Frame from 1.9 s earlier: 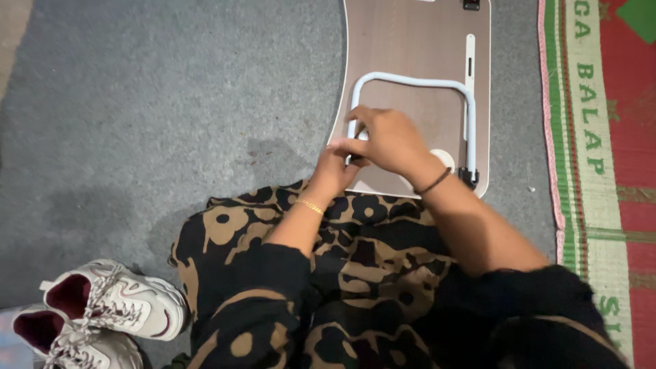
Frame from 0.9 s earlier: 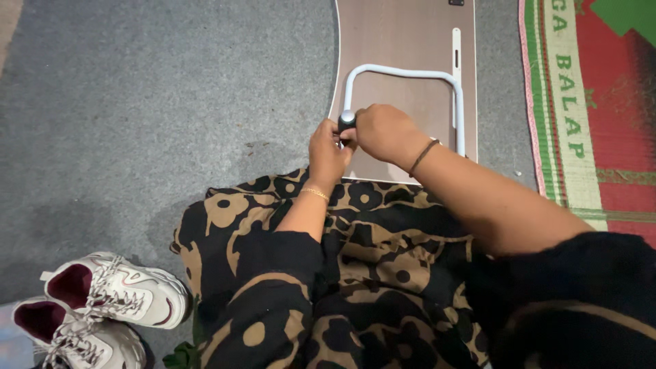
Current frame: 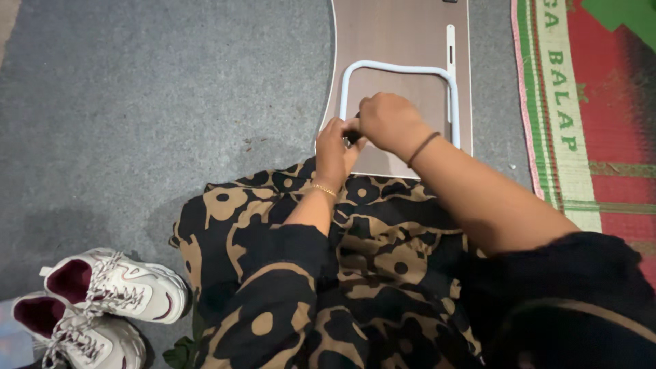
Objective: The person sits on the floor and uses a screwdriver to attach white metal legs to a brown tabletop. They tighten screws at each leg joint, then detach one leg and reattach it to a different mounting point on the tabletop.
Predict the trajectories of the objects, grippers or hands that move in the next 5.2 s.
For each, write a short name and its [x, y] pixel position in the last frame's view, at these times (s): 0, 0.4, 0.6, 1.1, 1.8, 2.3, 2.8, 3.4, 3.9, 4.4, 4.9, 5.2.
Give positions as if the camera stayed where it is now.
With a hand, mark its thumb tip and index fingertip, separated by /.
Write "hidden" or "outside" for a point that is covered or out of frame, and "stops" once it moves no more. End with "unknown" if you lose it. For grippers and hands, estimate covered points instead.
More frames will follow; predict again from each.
black-handled screwdriver: [353, 130] [346, 133] [357, 125] [358, 133] [360, 131] [356, 134] [353, 133] [354, 131] [361, 140] [398, 119] [353, 134] [337, 134]
left hand: [363, 142]/[352, 129] [358, 145]/[353, 135] [366, 146]/[361, 134] [368, 148]/[359, 132] [363, 147]/[355, 131] [363, 147]/[355, 131] [363, 144]/[356, 129] [366, 146]/[356, 125] [348, 153]/[350, 153] [311, 136]/[314, 136] [261, 148]/[258, 141] [270, 134]/[268, 127]
right hand: [344, 131]/[363, 114] [355, 145]/[341, 140] [349, 138]/[360, 112] [360, 133]/[356, 124] [378, 128]/[354, 109] [365, 139]/[347, 132] [354, 144]/[344, 123] [351, 136]/[362, 117] [375, 143]/[362, 143] [417, 129]/[411, 106] [359, 141]/[357, 121] [340, 139]/[338, 122]

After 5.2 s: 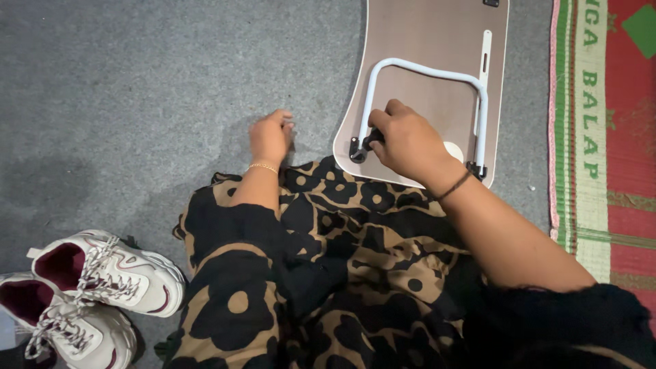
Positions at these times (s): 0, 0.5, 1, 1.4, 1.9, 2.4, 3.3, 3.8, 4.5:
black-handled screwdriver: [372, 139] [364, 137] [368, 136] [364, 131] hidden hidden [370, 128] [367, 123] [368, 121]
left hand: [290, 125]/[289, 117] [356, 140]/[362, 108] [382, 143]/[385, 138] [387, 164]/[385, 143] [392, 150]/[391, 138] [394, 139]/[387, 136] [366, 147]/[366, 145] [366, 145]/[362, 132] [356, 138]/[358, 126]
right hand: [374, 145]/[375, 127] [368, 138]/[368, 120] [371, 127]/[385, 118] [376, 149]/[379, 122] [381, 145]/[381, 116] [366, 156]/[363, 133] [354, 123]/[382, 130] [351, 97]/[359, 121] [343, 107]/[349, 107]

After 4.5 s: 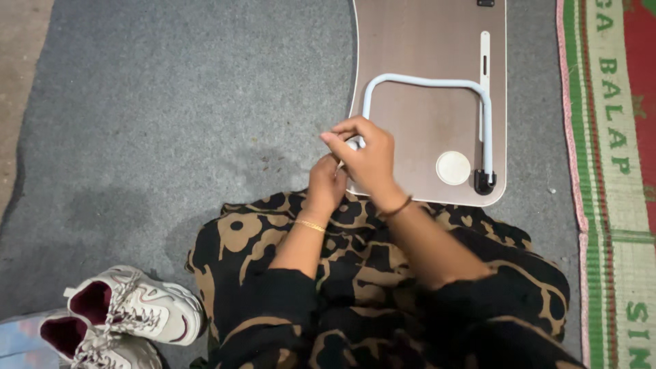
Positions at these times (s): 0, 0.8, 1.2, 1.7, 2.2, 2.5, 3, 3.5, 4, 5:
black-handled screwdriver: [354, 146] [364, 150] [349, 148] [354, 154] [355, 153] [351, 156] [358, 154] [355, 152] [355, 152] [352, 169]
left hand: [348, 161]/[349, 148] [354, 167]/[360, 150] [363, 168]/[346, 143] [366, 162]/[354, 151] [365, 167]/[348, 154] [363, 167]/[358, 148] [368, 162]/[357, 141] [371, 161]/[363, 143] [359, 167]/[356, 148] [355, 178]/[348, 172]
right hand: [323, 138]/[330, 136] [336, 154]/[365, 139] [357, 172]/[346, 158] [349, 166]/[354, 142] [353, 174]/[358, 138] [356, 171]/[347, 158] [357, 160]/[349, 143] [358, 167]/[345, 145] [360, 163]/[358, 144] [365, 163]/[344, 161]

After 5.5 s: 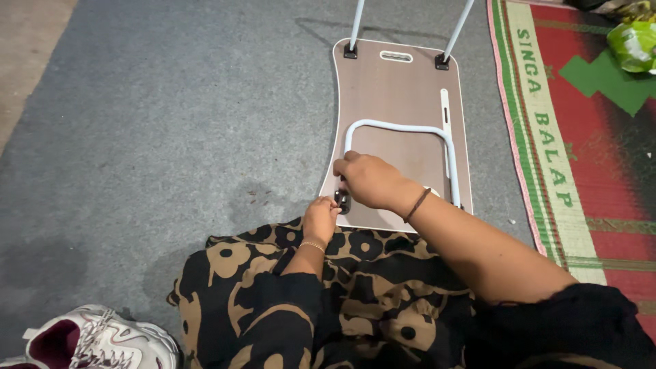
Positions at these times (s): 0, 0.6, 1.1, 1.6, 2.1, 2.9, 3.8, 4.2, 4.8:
black-handled screwdriver: [343, 184] [338, 143] [350, 161] [347, 164] [346, 165] [347, 164] [345, 166] [345, 168] [345, 160]
left hand: [340, 210]/[334, 206] [282, 187]/[280, 185] [274, 187]/[274, 185] [275, 187]/[274, 183] [277, 186]/[275, 182] [278, 186]/[275, 181] [284, 184]/[281, 177] [341, 173]/[343, 153] [344, 167]/[349, 159]
right hand: [343, 186]/[340, 175] [343, 134]/[346, 119] [352, 151]/[355, 140] [348, 155]/[351, 143] [346, 157]/[350, 146] [346, 154]/[352, 143] [343, 156]/[351, 147] stops

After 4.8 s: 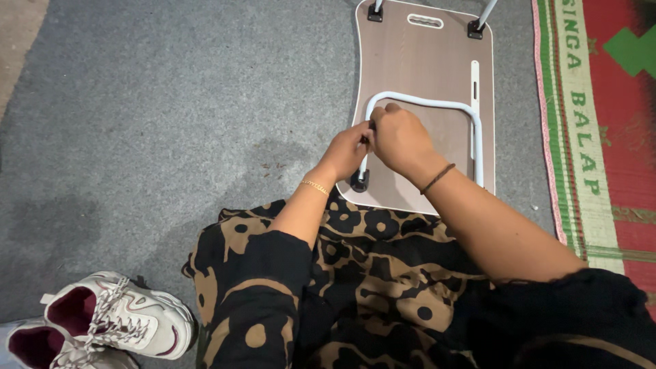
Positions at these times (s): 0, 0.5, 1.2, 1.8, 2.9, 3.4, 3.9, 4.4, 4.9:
black-handled screwdriver: [368, 135] [367, 136] [366, 136] [365, 137] [361, 150] [358, 144] [359, 160] [358, 165] [356, 156]
left hand: [365, 142]/[371, 134] [369, 144]/[369, 141] [370, 144]/[369, 141] [372, 146]/[369, 141] [378, 158]/[365, 144] [369, 155]/[366, 146] [371, 161]/[369, 151] [361, 173]/[360, 165] [364, 163]/[365, 154]
right hand: [367, 134]/[378, 126] [368, 132]/[377, 124] [368, 134]/[375, 126] [366, 132]/[374, 126] [357, 151]/[382, 144] [363, 158]/[360, 144] [369, 166]/[378, 158] [367, 162]/[371, 160] [362, 161]/[363, 148]

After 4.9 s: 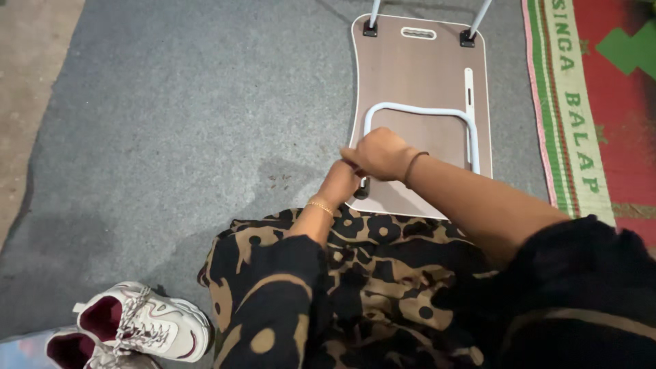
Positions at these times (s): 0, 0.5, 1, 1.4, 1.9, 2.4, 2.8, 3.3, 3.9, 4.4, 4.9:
black-handled screwdriver: [356, 167] [357, 165] [362, 162] [350, 169] [364, 160] [361, 160] [366, 156] [368, 156] [349, 160] [351, 148] [351, 160]
left hand: [363, 173]/[364, 164] [364, 172]/[365, 149] [368, 173]/[370, 165] [363, 172]/[362, 157] [378, 165]/[367, 156] [367, 164]/[368, 153] [377, 162]/[369, 154] [373, 164]/[375, 153] [362, 164]/[356, 151] [367, 159]/[357, 150] [361, 163]/[357, 152]
right hand: [361, 172]/[361, 160] [364, 168]/[365, 161] [367, 174]/[382, 149] [365, 170]/[362, 167] [360, 160]/[381, 156] [367, 162]/[370, 153] [363, 165]/[364, 139] [374, 158]/[389, 158] [355, 166]/[348, 153] [356, 158]/[358, 140] [362, 169]/[350, 166]

